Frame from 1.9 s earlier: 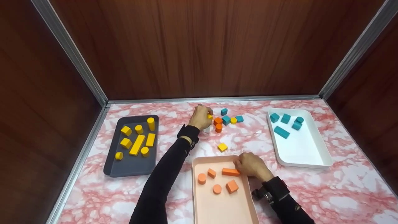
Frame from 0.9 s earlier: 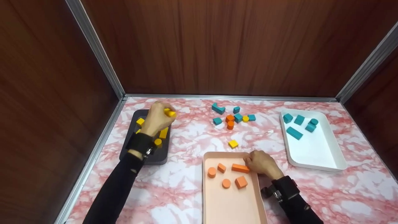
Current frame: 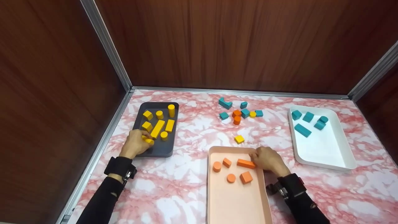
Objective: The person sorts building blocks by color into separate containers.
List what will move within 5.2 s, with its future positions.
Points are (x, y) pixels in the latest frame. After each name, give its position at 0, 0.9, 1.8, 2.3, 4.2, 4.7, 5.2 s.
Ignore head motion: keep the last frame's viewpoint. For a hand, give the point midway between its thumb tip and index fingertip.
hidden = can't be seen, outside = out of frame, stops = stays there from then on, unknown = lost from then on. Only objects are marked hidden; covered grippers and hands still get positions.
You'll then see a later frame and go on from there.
flat yellow square block: (239, 139) (239, 139) (239, 139) (239, 139) (228, 124) (187, 101) (166, 106)
left hand: (155, 139) (156, 142) (191, 119) (243, 125) (230, 123) (191, 101) (170, 106)

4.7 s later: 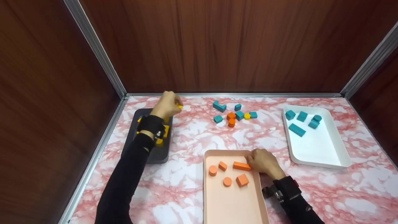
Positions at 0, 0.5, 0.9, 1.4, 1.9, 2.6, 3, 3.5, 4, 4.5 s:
flat yellow square block: (180, 106) (160, 112) (161, 121) (161, 122) stops
teal wedge block: (218, 119) (218, 119) (218, 119) (218, 119) (218, 119) (218, 119) (218, 119) (218, 119) (218, 120) (209, 113)
left hand: (184, 106) (164, 111) (165, 119) (166, 121) (166, 121) (185, 103) (215, 109) (224, 118) (221, 121) (216, 113)

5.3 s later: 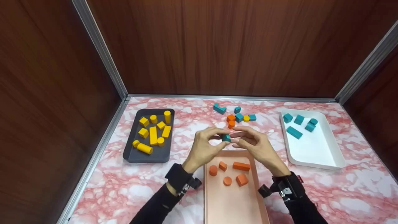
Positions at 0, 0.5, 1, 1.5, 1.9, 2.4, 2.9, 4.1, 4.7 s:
teal wedge block: (226, 138) (227, 143) (257, 126) (298, 118) (310, 129) (312, 137) hidden (313, 138) (313, 138)
left hand: (232, 134) (233, 140) (213, 148) (209, 153) (210, 152) stops
right hand: (238, 134) (234, 140) (260, 124) (300, 117) (311, 128) (314, 136) (309, 125) (250, 117) (254, 117)

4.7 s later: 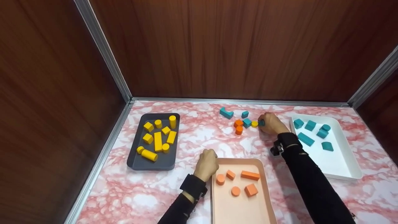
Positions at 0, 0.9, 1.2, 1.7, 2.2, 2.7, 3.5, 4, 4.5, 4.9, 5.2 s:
flat teal square block: (261, 123) (309, 124) (309, 138) (305, 146) stops
orange cylinder block: (239, 130) (239, 130) (239, 130) (239, 130) (239, 130) (239, 130) (239, 130) (239, 131) (241, 132) (244, 130) (240, 139)
right hand: (263, 122) (306, 124) (308, 137) (304, 145) (305, 145) (291, 129) (240, 130) (239, 132) (241, 131) (244, 131) (239, 139)

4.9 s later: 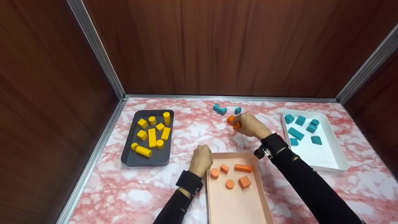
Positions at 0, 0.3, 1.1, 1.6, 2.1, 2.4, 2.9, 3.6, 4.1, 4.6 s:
orange cylinder block: (237, 126) (233, 134) (217, 180) (217, 189) stops
right hand: (236, 126) (232, 134) (218, 180) (221, 187) (218, 190) (220, 176) (228, 128) (228, 120) (231, 125) (232, 122)

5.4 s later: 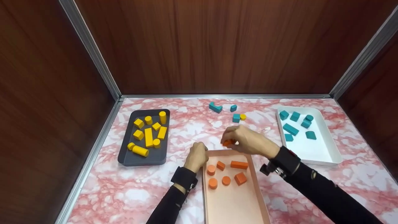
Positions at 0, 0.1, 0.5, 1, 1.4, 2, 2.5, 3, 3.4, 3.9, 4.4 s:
orange cube block: (228, 143) (228, 150) (228, 182) (226, 195) stops
right hand: (227, 145) (228, 153) (229, 182) (228, 195) (226, 195) (226, 196) (226, 174) (234, 122) (236, 116) (234, 118) (236, 120)

